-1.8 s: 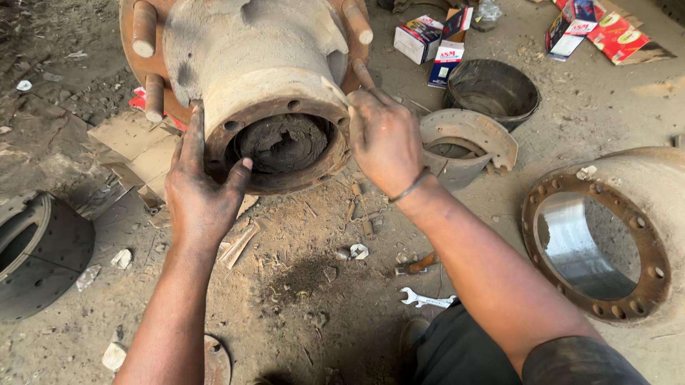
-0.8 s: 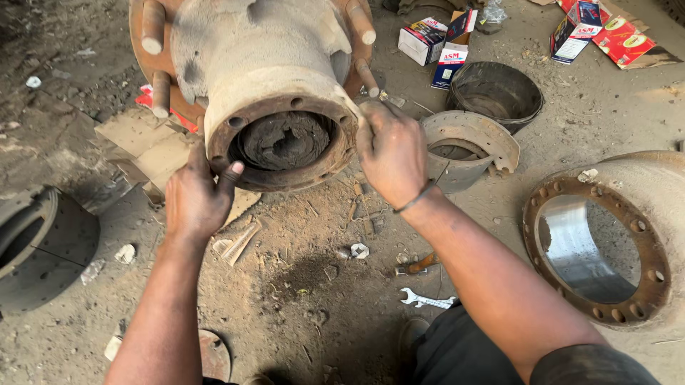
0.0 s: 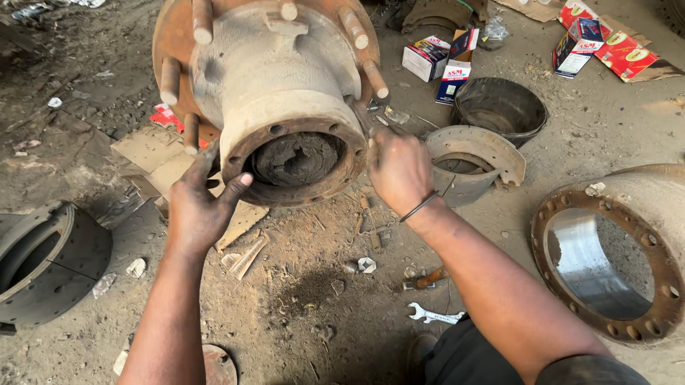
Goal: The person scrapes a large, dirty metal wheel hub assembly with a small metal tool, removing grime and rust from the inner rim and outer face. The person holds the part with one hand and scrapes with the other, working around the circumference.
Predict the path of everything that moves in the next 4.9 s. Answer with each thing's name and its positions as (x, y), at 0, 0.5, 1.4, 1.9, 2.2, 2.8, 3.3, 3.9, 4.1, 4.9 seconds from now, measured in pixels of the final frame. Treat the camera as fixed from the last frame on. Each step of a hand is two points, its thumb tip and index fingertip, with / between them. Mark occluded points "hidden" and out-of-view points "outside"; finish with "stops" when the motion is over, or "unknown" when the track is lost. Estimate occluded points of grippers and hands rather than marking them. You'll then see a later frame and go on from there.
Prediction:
small flat metal scraper: (364, 123) (343, 118) (358, 128) (345, 118) (344, 120) (362, 142) (349, 119) (368, 148) (365, 143) (363, 128)
left hand: (256, 176)/(224, 135) (249, 168)/(211, 132) (244, 175)/(212, 133) (254, 182)/(205, 135) (256, 182)/(207, 131) (258, 185)/(207, 133) (260, 185)/(208, 136) (261, 183)/(209, 135) (258, 183)/(206, 139) (268, 181)/(209, 131)

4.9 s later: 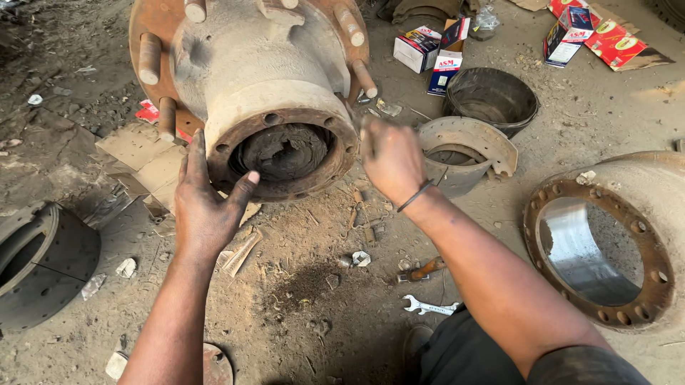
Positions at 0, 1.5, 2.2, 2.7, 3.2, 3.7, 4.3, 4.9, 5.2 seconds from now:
small flat metal scraper: (354, 120) (360, 95) (362, 104) (352, 101) (339, 102) (341, 97) (350, 88) (347, 89) (338, 88)
left hand: (258, 176)/(195, 126) (273, 170)/(206, 119) (248, 165)/(223, 144) (245, 170)/(221, 151) (246, 169)/(224, 153) (247, 158)/(228, 149) (242, 152)/(210, 132) (245, 160)/(209, 136) (252, 156)/(206, 128)
right hand: (362, 129)/(356, 123) (377, 107)/(374, 100) (379, 120)/(375, 108) (365, 117)/(356, 108) (350, 113)/(351, 108) (357, 105)/(351, 101) (372, 100)/(358, 90) (364, 105)/(352, 90) (352, 101)/(340, 84)

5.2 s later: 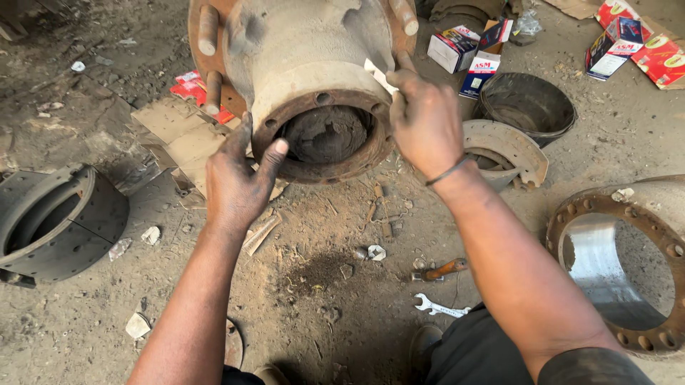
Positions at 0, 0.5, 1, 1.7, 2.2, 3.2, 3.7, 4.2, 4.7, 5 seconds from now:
small flat metal scraper: (380, 77) (362, 79) (361, 90) (373, 74) (353, 74) (361, 83) (351, 80) (373, 86) (362, 83) (386, 108)
left hand: (288, 137)/(246, 105) (278, 139)/(249, 113) (279, 141)/(249, 112) (285, 141)/(260, 121) (293, 135)/(259, 111) (282, 135)/(266, 113) (283, 126)/(261, 101) (272, 127)/(257, 108) (269, 130)/(255, 111) (268, 131)/(252, 114)
right hand: (393, 92)/(383, 73) (387, 101)/(378, 83) (382, 102)/(371, 84) (391, 90)/(380, 75) (368, 89)/(358, 75) (371, 98)/(365, 80) (374, 103)/(366, 88) (391, 108)/(383, 91) (387, 104)/(379, 86) (399, 123)/(391, 106)

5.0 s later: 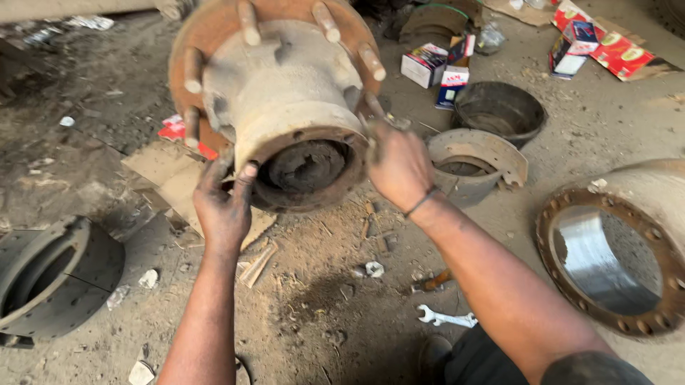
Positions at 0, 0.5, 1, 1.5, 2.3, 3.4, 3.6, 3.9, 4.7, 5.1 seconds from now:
small flat metal scraper: (364, 130) (336, 116) (341, 113) (361, 119) (324, 106) (356, 114) (342, 117) (382, 154) (373, 149) (371, 148)
left hand: (254, 166)/(237, 152) (252, 164)/(236, 147) (254, 164)/(237, 146) (252, 165)/(237, 147) (256, 168)/(240, 148) (278, 190)/(253, 172) (272, 190)/(250, 178) (268, 185)/(239, 156) (261, 173)/(227, 137) (258, 174)/(225, 141)
right hand: (379, 144)/(369, 128) (362, 139)/(352, 120) (369, 141)/(360, 125) (379, 139)/(372, 105) (346, 125)/(340, 115) (369, 128)/(358, 108) (357, 132)/(345, 112) (380, 142)/(373, 141) (377, 151)/(372, 140) (374, 152)/(372, 142)

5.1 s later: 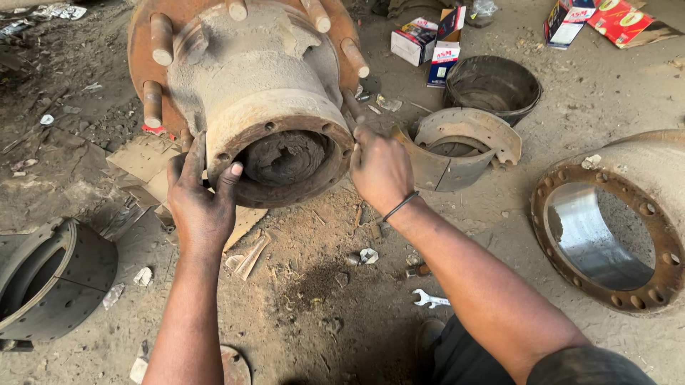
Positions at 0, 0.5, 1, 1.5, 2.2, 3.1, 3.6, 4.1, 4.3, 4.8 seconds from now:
small flat metal scraper: (358, 134) (323, 107) (339, 105) (326, 104) (326, 101) (343, 114) (352, 130) (339, 117) (342, 112) (342, 109)
left hand: (240, 167)/(202, 134) (239, 166)/(200, 134) (240, 170)/(206, 132) (239, 169)/(206, 131) (236, 170)/(202, 135) (235, 168)/(202, 133) (233, 170)/(202, 135) (234, 167)/(201, 136) (235, 171)/(199, 136) (231, 172)/(217, 156)
right hand: (361, 137)/(358, 127) (350, 136)/(343, 116) (356, 125)/(346, 111) (357, 128)/(345, 108) (353, 122)/(343, 109) (362, 136)/(350, 114) (363, 143)/(357, 118) (363, 134)/(356, 116) (359, 134)/(351, 113) (362, 130)/(354, 107)

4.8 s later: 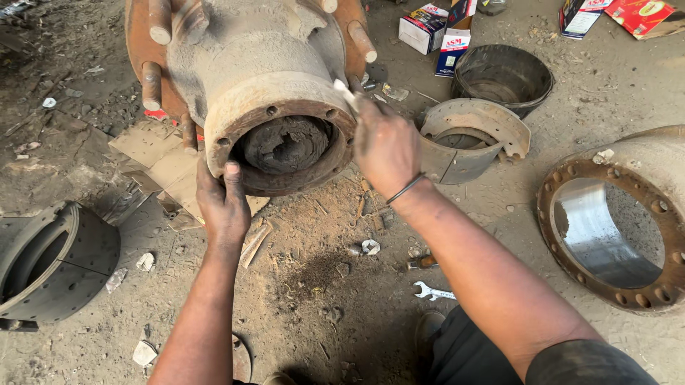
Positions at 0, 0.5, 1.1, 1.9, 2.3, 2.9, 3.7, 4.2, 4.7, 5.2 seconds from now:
small flat metal scraper: (347, 96) (354, 108) (342, 99) (357, 118) (361, 138) (338, 97) (341, 104) (354, 139) (351, 121) (354, 128)
left hand: (233, 159)/(219, 142) (237, 153)/(205, 130) (239, 148)/(199, 122) (232, 148)/(197, 121) (231, 151)/(196, 126) (226, 152)/(193, 128) (223, 153)/(194, 128) stops
right hand: (367, 119)/(360, 95) (361, 121)/(356, 108) (356, 117)/(354, 109) (363, 134)/(359, 127) (363, 132)/(359, 131) (358, 118)/(349, 111) (357, 121)/(348, 110) (359, 129)/(357, 127) (358, 141)/(356, 138) (358, 142)/(356, 139)

